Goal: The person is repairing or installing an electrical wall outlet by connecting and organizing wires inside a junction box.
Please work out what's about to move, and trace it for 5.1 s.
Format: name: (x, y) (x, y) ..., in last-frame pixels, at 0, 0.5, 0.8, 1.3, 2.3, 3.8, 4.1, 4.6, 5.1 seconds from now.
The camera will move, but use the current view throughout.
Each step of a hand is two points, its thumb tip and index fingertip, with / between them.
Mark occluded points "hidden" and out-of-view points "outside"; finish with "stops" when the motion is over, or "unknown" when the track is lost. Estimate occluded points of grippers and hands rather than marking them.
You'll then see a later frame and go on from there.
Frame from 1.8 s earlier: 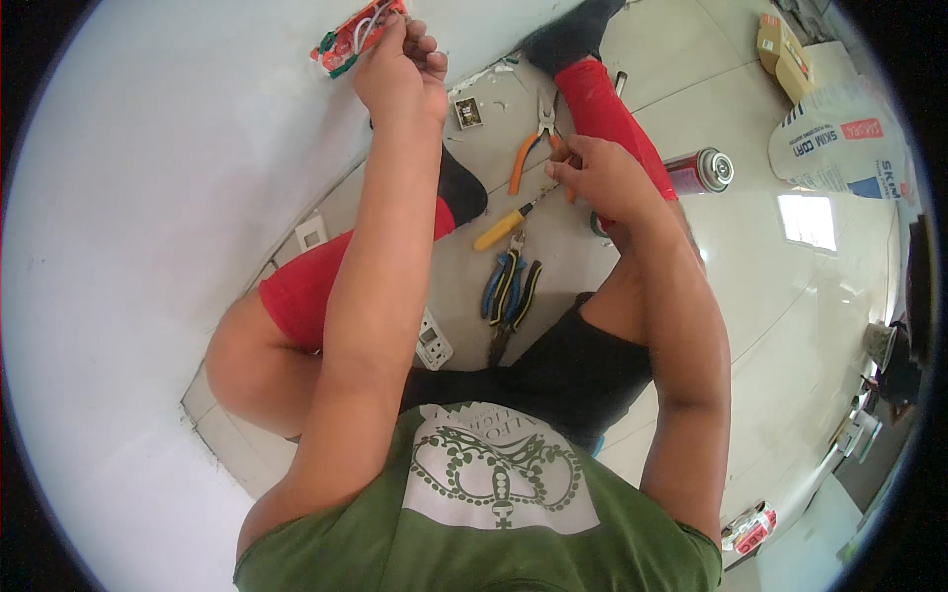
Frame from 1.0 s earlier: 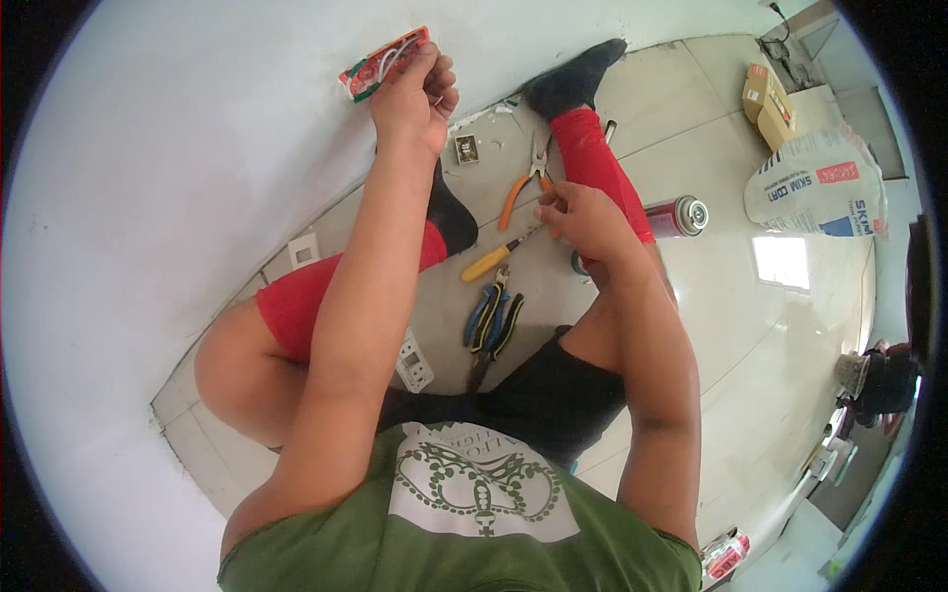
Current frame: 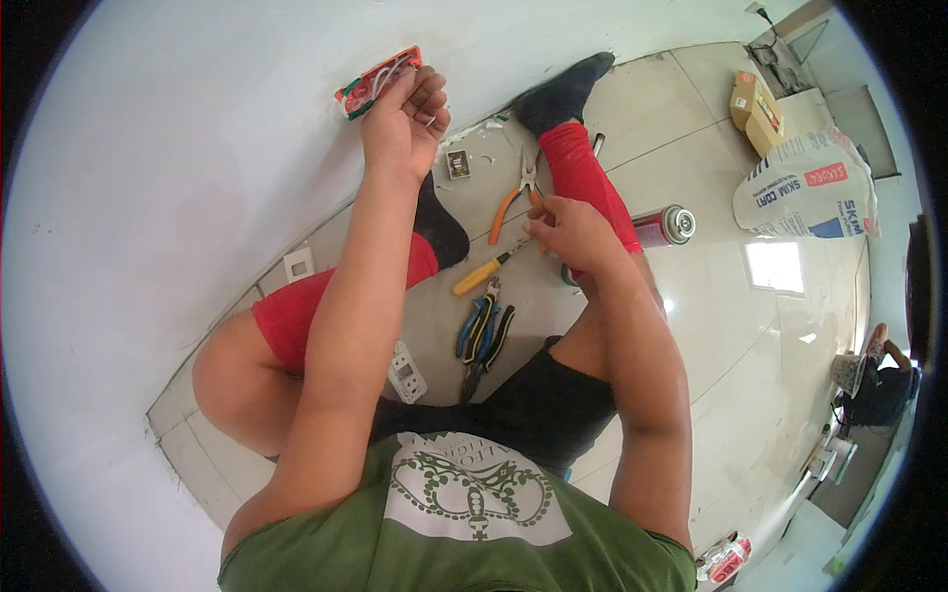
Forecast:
white and green electrical wires: (375, 83) (375, 82) (374, 83) (375, 82) (367, 87) (340, 82) stops
left hand: (413, 72)/(419, 72) (411, 70)/(415, 70) (416, 70)/(418, 69) (422, 73)/(419, 75) (518, 204)/(512, 190) (406, 69)/(400, 62) stops
right hand: (531, 224)/(539, 219) (531, 225)/(539, 217) (529, 224)/(538, 217) (529, 225)/(537, 219) (534, 186)/(533, 194) (537, 208)/(534, 203) stops

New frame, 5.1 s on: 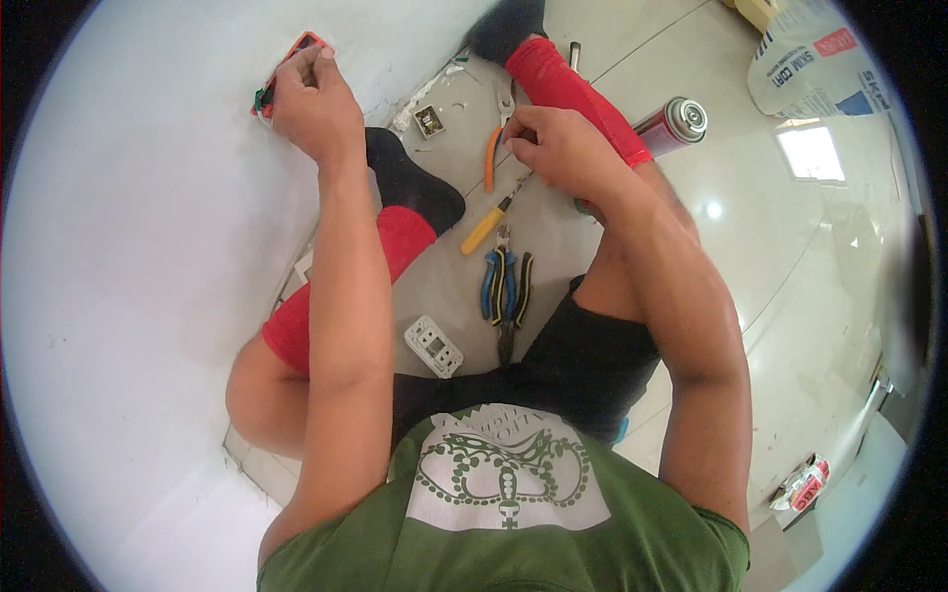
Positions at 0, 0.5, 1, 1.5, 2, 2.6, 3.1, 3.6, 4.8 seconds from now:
white and green electrical wires: (264, 98) (259, 99) (263, 99) (260, 100) (261, 100) (265, 99) (267, 100) (283, 81) (286, 95)
left hand: (324, 54)/(316, 57) (322, 52)/(318, 57) (322, 52)/(315, 54) (321, 53)/(317, 50) (330, 51)/(324, 49) (333, 47)/(332, 46) (333, 48)/(331, 47) (332, 51)/(337, 57) (443, 130)/(439, 125)

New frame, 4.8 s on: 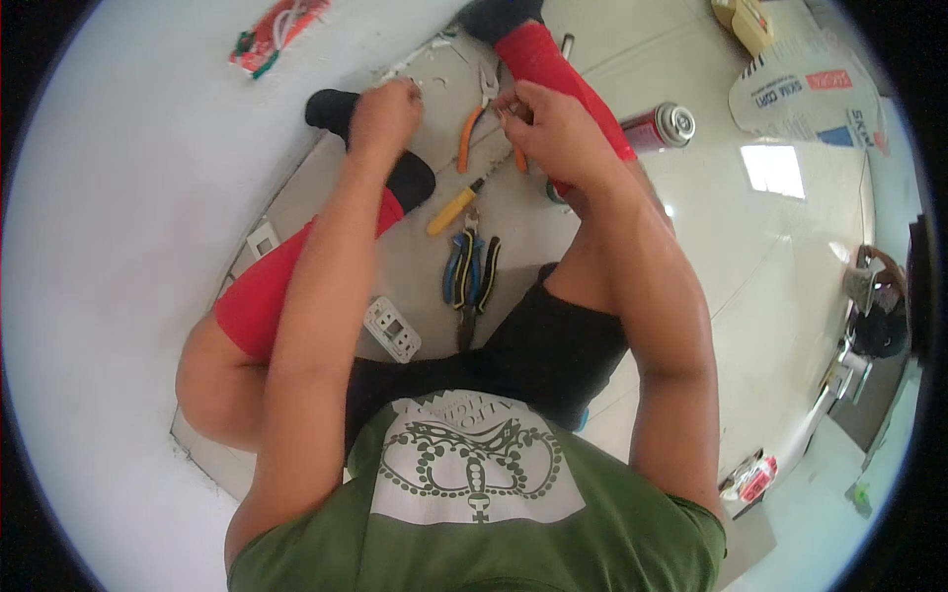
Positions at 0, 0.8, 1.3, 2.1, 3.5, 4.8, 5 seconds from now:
left hand: (423, 104)/(418, 99) (385, 144)/(385, 133) (456, 175)/(457, 157) (495, 155)/(496, 154) (315, 34)/(322, 18) (298, 39)/(311, 13) (295, 39)/(308, 13)
right hand: (511, 123)/(503, 108) (512, 123)/(501, 102) (516, 125)/(507, 108) (511, 119)/(505, 105) (514, 141)/(500, 128) stops

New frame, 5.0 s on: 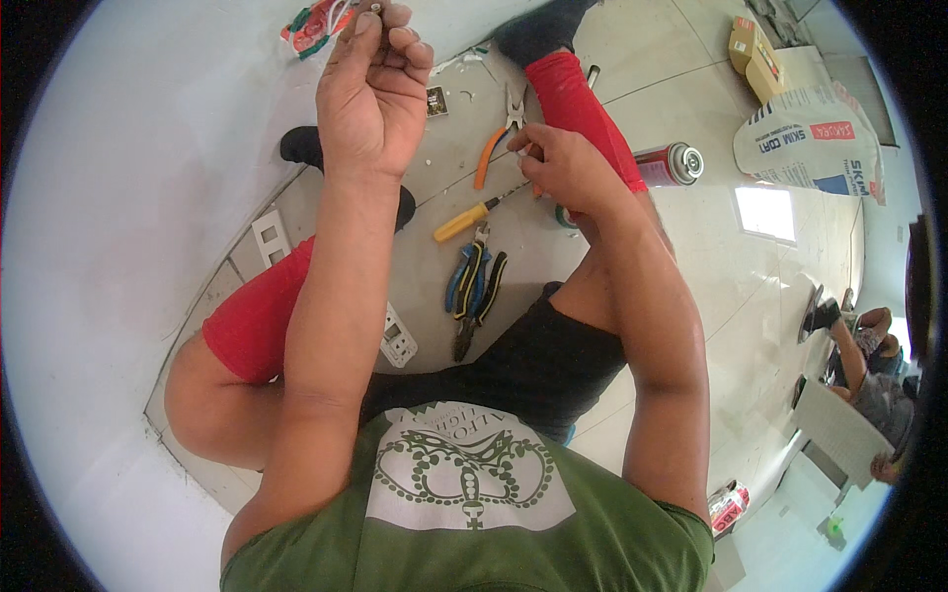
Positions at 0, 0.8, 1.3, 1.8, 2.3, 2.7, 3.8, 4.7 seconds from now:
small metal nut clip: (376, 9) (510, 118) (510, 122) (512, 122) (511, 118) hidden hidden hidden
left hand: (351, 27)/(368, 4) (493, 124)/(506, 112) (507, 133)/(507, 116) (513, 136)/(504, 114) (507, 132)/(502, 111) (367, 38)/(367, 30) outside outside
right hand: (530, 160)/(517, 147) (533, 120)/(534, 110) (529, 124)/(527, 114) (538, 125)/(523, 119) (536, 123)/(522, 120) (544, 122)/(535, 116) (529, 144)/(524, 137) (536, 143)/(530, 133)

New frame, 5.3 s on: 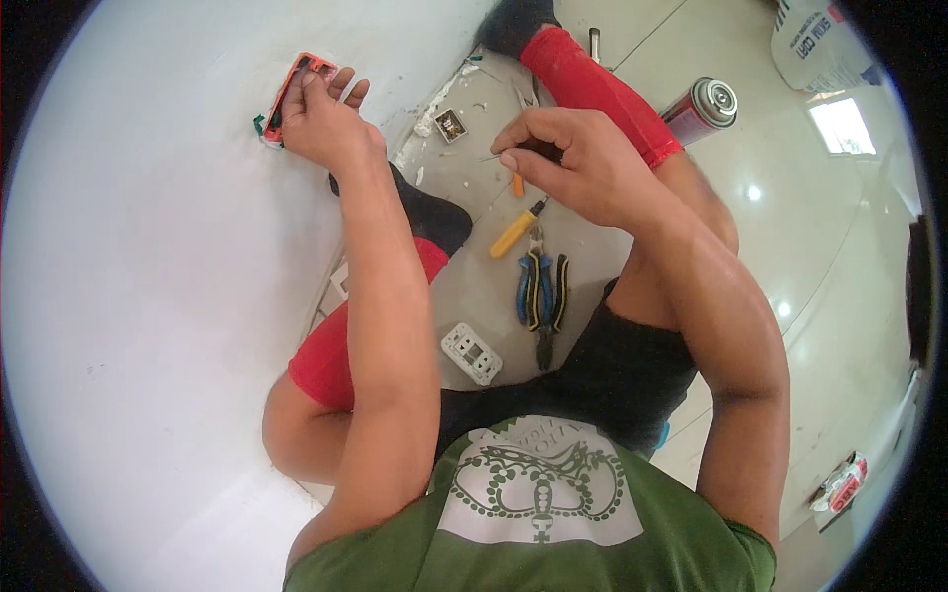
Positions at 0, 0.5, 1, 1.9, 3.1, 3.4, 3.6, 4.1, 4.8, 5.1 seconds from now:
small silver screw: (490, 158) (489, 163) (488, 157) (492, 157) (371, 83) (347, 71) (343, 78) (327, 77) stops
left hand: (305, 80)/(313, 69) (304, 69)/(318, 66) (304, 73)/(308, 73) (304, 82)/(302, 76) (315, 78)/(320, 68) (320, 75)/(333, 67) (313, 78)/(328, 71) stops
right hand: (512, 158)/(506, 150) (507, 165)/(503, 154) (511, 158)/(506, 148) (513, 161)/(509, 152) (467, 99)/(469, 86) (364, 78)/(359, 64) (357, 85)/(352, 71) (342, 81)/(343, 73) stops

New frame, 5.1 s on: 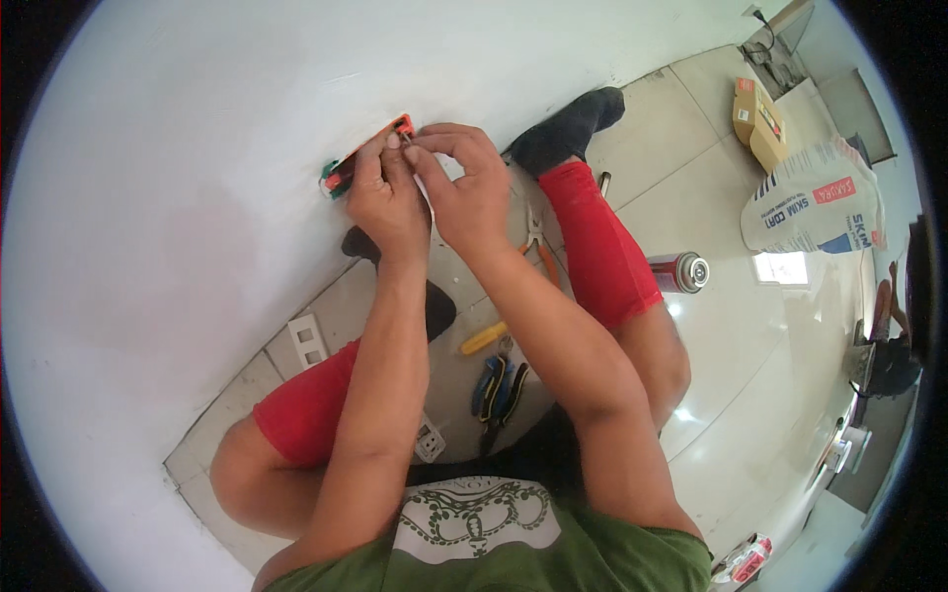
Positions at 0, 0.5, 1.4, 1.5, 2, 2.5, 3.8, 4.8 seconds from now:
left hand: (393, 137)/(394, 128) (396, 140)/(395, 127) (404, 144)/(405, 128) (404, 144)/(402, 128) (401, 148)/(400, 128) (398, 151)/(394, 131) (403, 147)/(405, 127) (401, 159)/(406, 125)

